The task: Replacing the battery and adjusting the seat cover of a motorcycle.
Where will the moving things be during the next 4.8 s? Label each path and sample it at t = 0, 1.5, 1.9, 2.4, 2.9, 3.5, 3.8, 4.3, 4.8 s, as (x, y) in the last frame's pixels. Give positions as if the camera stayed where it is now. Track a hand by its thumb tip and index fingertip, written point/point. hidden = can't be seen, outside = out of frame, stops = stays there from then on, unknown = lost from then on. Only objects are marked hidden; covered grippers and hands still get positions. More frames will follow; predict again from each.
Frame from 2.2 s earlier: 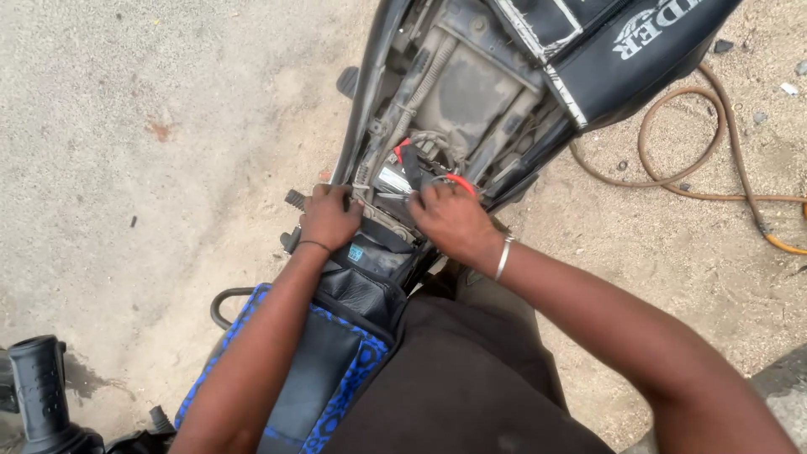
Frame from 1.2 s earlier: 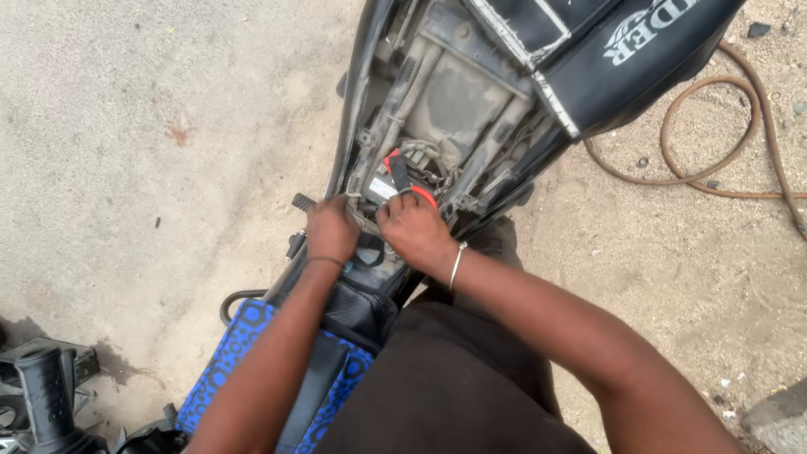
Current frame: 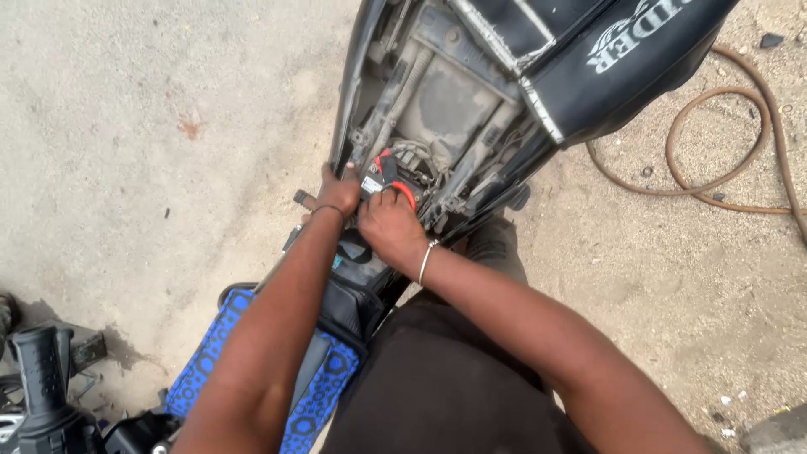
red-handled scissors: (395, 192) (413, 228) (466, 156) (441, 54) (464, 75) stops
black fabric strap: (354, 240) (364, 219) (342, 182) (351, 171) (363, 164) (383, 168) (382, 167) (383, 170) (393, 174)
left hand: (351, 163)/(323, 163) (370, 225)/(366, 201) (355, 186)/(358, 184) (368, 176)/(369, 170) (335, 176)/(312, 169) (365, 180)/(361, 194) (365, 176)/(361, 189) (384, 182)/(377, 182) (394, 176)/(398, 178)
right hand: (378, 220)/(377, 207) (413, 244)/(426, 227) (474, 187)/(468, 143) (453, 78)/(448, 56) (382, 151)/(394, 161) (386, 154)/(402, 163) (385, 156)/(404, 166) (388, 159)/(403, 168) (388, 182)/(384, 173)

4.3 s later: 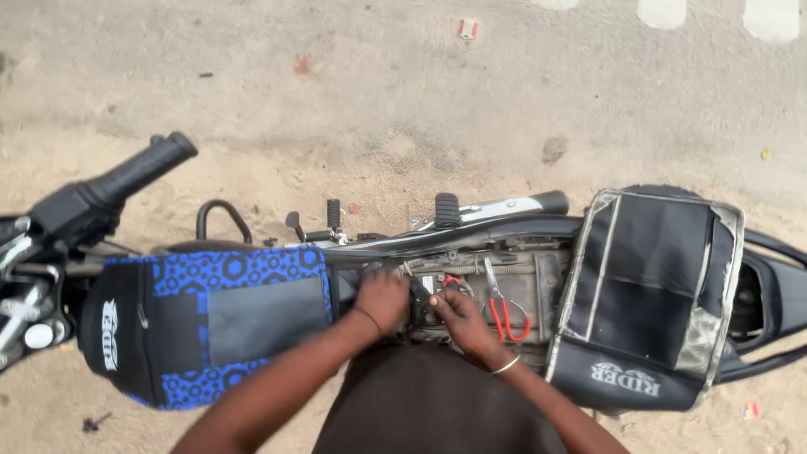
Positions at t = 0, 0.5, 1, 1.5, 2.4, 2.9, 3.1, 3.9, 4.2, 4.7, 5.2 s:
black fabric strap: (417, 293) (418, 300) (415, 271) (373, 282) (381, 272) (408, 284) (422, 271) (431, 285) (427, 277) (390, 255) (385, 270)
left hand: (405, 293)/(400, 284) (409, 290)/(406, 290) (410, 289)/(409, 290) (421, 289)/(418, 290) (399, 283)/(404, 289) (402, 274)/(413, 283) (405, 267)/(413, 276) (418, 262)/(420, 263) (411, 266)/(415, 269) (418, 262)/(419, 269) (411, 261)/(418, 263)
right hand: (434, 302)/(432, 313) (425, 321)/(423, 306) (418, 250)/(415, 242) (365, 285)/(348, 271) (392, 271)/(390, 263) (416, 290)/(424, 283) (441, 298)/(450, 288) (440, 296)/(445, 298) (446, 282)/(451, 285) (380, 252)/(369, 241) (376, 271)/(377, 264)

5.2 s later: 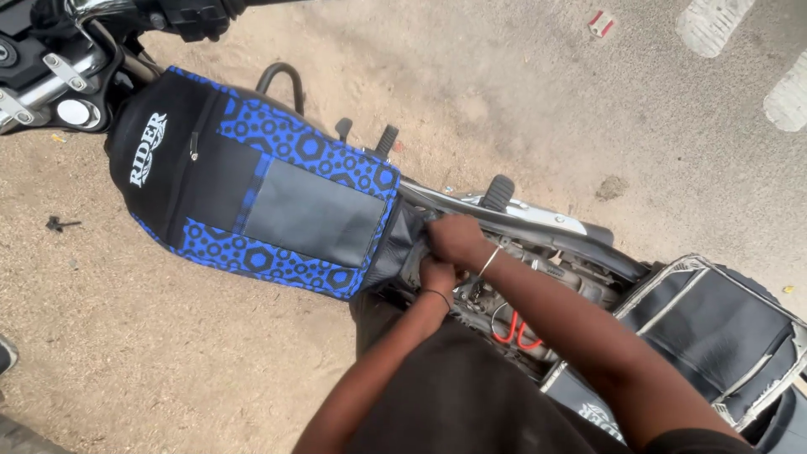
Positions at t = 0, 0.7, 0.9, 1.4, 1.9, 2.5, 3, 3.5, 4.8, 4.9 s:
black fabric strap: (431, 242) (472, 242) (474, 242) (465, 270) (425, 268) (410, 266) (418, 250) (427, 267) (422, 267) (418, 259)
left hand: (455, 248)/(459, 253) (461, 240)/(471, 254) (464, 232)/(462, 246) (461, 234)/(458, 237) (407, 280)/(405, 276) (420, 295)/(414, 301) (418, 277)/(413, 281) (415, 290)/(411, 289) (419, 276)/(409, 276) (419, 273)/(409, 275)
right hand: (432, 242)/(433, 234) (495, 265)/(503, 262) (486, 262)/(500, 263) (478, 308)/(483, 302) (431, 299)/(428, 282) (411, 280)/(410, 273) (420, 247)/(417, 241) (442, 264)/(444, 265) (418, 257)/(419, 255) (417, 254)/(417, 256)

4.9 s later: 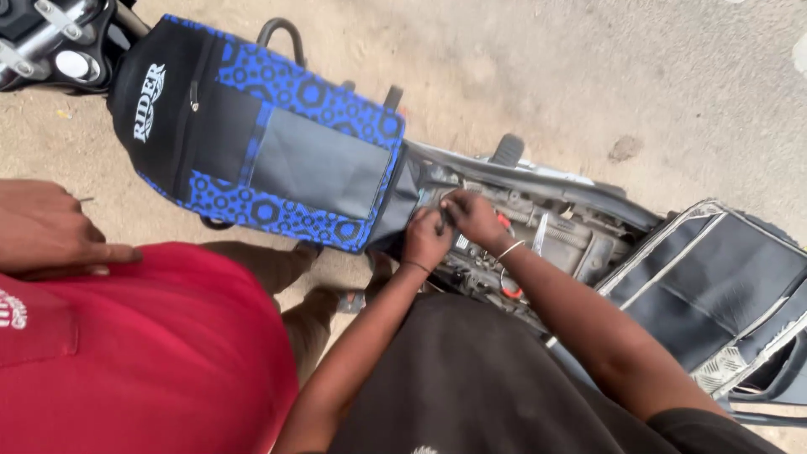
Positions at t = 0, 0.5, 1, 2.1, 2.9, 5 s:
left hand: (447, 229)/(437, 231) (444, 222)/(439, 217) (444, 227)/(437, 227) (445, 235)/(435, 240) (442, 236)/(434, 234) (343, 217)/(352, 203)
right hand: (444, 211)/(444, 213) (442, 209)/(443, 212) (464, 233)/(458, 216) (459, 208)/(470, 211) (452, 224)/(455, 209) unknown

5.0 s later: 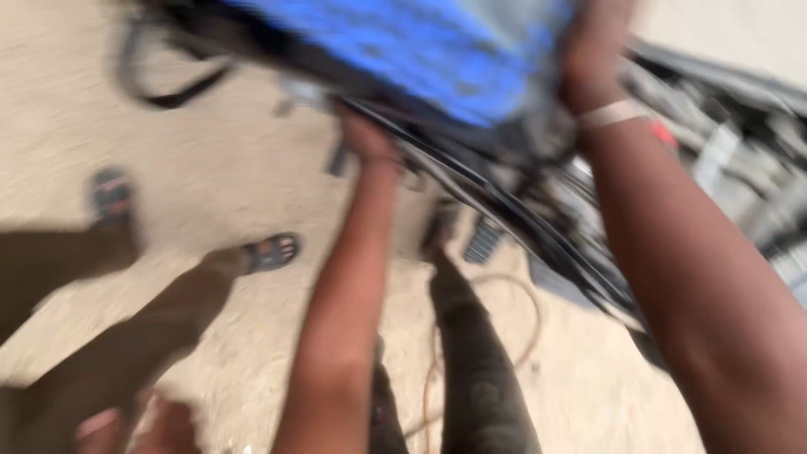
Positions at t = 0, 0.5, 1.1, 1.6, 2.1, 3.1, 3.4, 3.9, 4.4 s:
black motorcycle side panel: (492, 195) (500, 229) (467, 232) (448, 253) (470, 261) (495, 248) (502, 257) (513, 253) (509, 256)
left hand: (338, 100)/(353, 82) (233, 62)/(290, 45) (179, 213)/(212, 196) (217, 248)/(228, 231) (449, 306)/(454, 286) (524, 256)/(511, 238) (523, 265)/(509, 241) (534, 262)/(516, 238) (532, 259)/(529, 236)

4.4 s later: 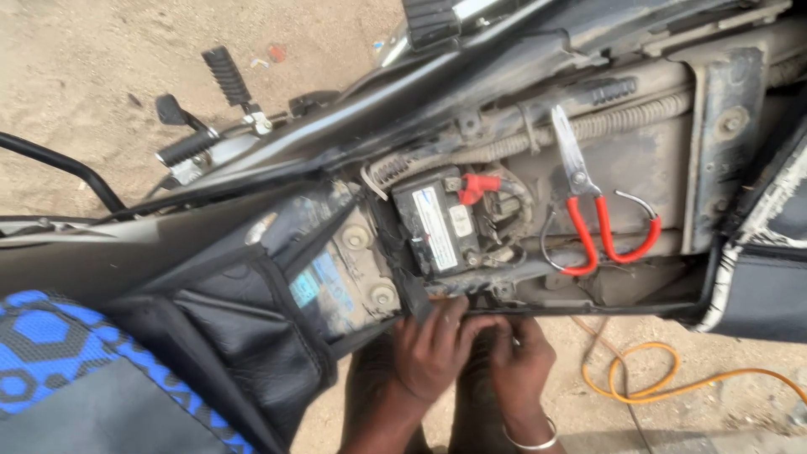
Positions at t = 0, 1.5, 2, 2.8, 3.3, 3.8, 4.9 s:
black motorcycle side panel: (473, 314) (465, 300) (452, 329) (429, 341) (413, 314) (394, 297) (410, 289)
right hand: (500, 319)/(502, 316) (442, 377)/(460, 366) (516, 366)/(527, 361) (516, 309)/(542, 293) (514, 290)/(542, 276) (503, 269)/(531, 256) (509, 319)/(529, 289)

